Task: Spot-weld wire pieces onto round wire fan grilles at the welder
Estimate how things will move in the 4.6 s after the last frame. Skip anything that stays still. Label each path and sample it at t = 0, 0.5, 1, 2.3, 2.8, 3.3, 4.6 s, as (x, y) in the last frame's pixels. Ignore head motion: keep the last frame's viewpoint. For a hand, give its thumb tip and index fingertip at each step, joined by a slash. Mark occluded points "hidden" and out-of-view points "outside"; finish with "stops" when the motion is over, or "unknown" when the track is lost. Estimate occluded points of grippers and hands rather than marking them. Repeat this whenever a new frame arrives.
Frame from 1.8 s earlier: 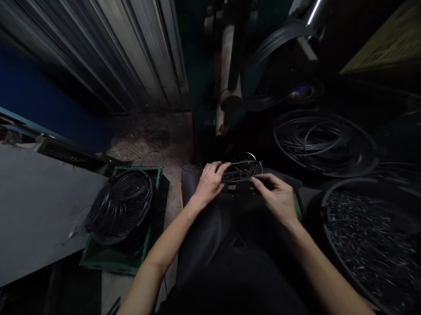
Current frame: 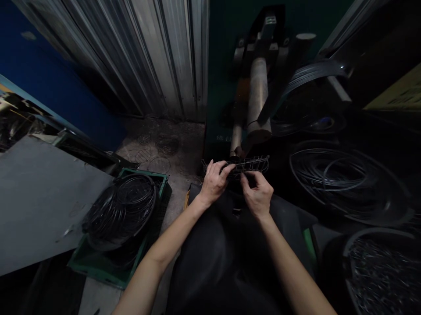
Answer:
round wire fan grille: (241, 166) (242, 164) (242, 163) (234, 166) (249, 206) (252, 204) (246, 178)
left hand: (223, 177)/(233, 165) (224, 175)/(233, 162) (226, 171)/(234, 159) (216, 176)/(214, 163) (237, 212)/(241, 189) (236, 209)/(238, 188) (235, 185)/(236, 170)
right hand: (243, 175)/(242, 175) (244, 172)/(243, 173) (244, 170)/(243, 170) (349, 270)/(356, 275) unknown

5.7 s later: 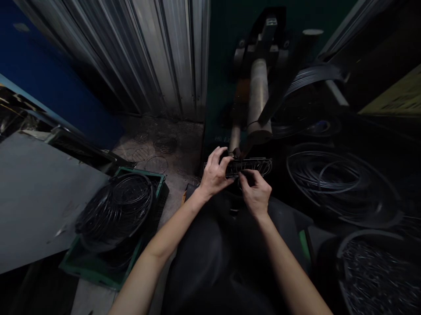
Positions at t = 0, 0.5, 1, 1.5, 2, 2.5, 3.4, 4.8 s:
round wire fan grille: (245, 167) (242, 167) (240, 166) (246, 165) (243, 200) (240, 232) (241, 232) (245, 233)
right hand: (240, 173)/(240, 172) (240, 173)/(240, 171) (240, 173)/(240, 171) (260, 186)/(262, 179) (355, 258)/(344, 250) unknown

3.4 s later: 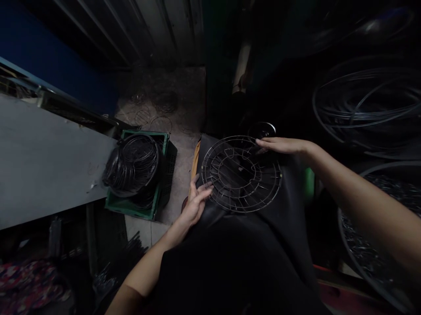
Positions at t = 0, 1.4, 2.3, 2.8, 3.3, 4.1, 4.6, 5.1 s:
round wire fan grille: (241, 173) (243, 172) (242, 169) (244, 172) (238, 160) (237, 164) (235, 169) (234, 174)
left hand: (209, 190)/(199, 175) (199, 176)/(195, 167) (200, 167)/(198, 156) (201, 166)/(199, 155) (196, 161)/(191, 149) (186, 161)/(185, 151) (188, 164)/(191, 152) (189, 164)/(200, 157)

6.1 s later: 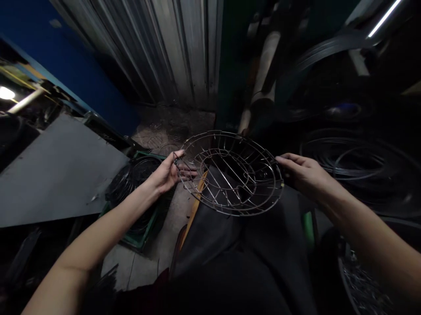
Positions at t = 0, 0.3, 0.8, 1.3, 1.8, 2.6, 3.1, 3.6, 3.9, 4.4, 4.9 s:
round wire fan grille: (230, 173) (229, 159) (231, 143) (227, 137) (227, 132) (227, 121) (229, 122) (226, 132) (225, 132) (222, 134) (222, 134)
left hand: (184, 152)/(190, 154) (184, 131)/(191, 140) (185, 111)/(192, 116) (184, 101)/(188, 109) (187, 91)/(188, 98) (195, 74)/(193, 78) (191, 92)/(187, 91) (187, 117)/(185, 114) (186, 119)/(184, 117) (180, 121)/(179, 118) (181, 122)/(178, 118)
right hand: (276, 160)/(276, 164) (275, 149)/(278, 154) (275, 130)/(280, 136) (273, 126)/(277, 132) (271, 131)/(275, 136) (265, 124)/(269, 128) (275, 117)/(275, 122) (261, 140)/(265, 136) (259, 138)/(262, 137) (256, 138)/(258, 137) (256, 136)/(258, 137)

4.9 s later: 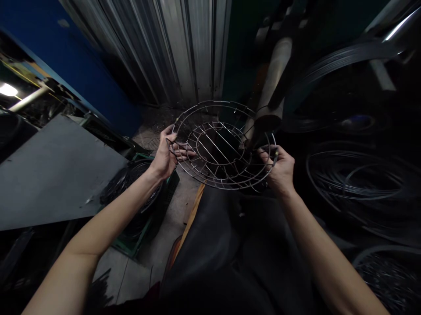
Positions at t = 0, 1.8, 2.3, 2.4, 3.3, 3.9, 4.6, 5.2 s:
round wire fan grille: (221, 145) (217, 161) (215, 166) (209, 157) (239, 214) (245, 212) (249, 210) (249, 211)
left hand: (177, 132)/(175, 126) (175, 161)/(170, 145) (172, 157)/(166, 136) (176, 155)/(166, 131) (213, 159)/(228, 156) (222, 153)/(226, 157) (230, 157)/(232, 159) (230, 158)/(231, 159)

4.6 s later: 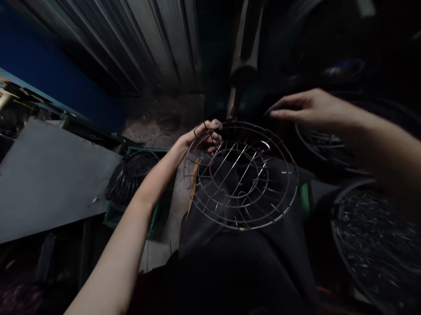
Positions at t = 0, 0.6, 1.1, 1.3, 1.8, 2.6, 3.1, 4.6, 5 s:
round wire fan grille: (241, 174) (241, 175) (242, 181) (243, 179) (238, 181) (229, 167) (229, 181) (245, 186) (245, 186)
left hand: (216, 128)/(218, 130) (216, 129)/(218, 130) (220, 134)/(221, 133) (220, 133)/(221, 132) (212, 132)/(215, 131) (198, 126)/(205, 129) (213, 135)/(215, 135) (227, 138)/(232, 142) (224, 188)/(228, 186)
right hand: (269, 115)/(265, 116) (267, 118)/(264, 118) (258, 123)/(255, 124) (257, 125)/(254, 126) (258, 128)/(252, 127) (247, 118)/(246, 119) (254, 118)/(252, 123) (225, 153)/(222, 152) (224, 151)/(226, 153)

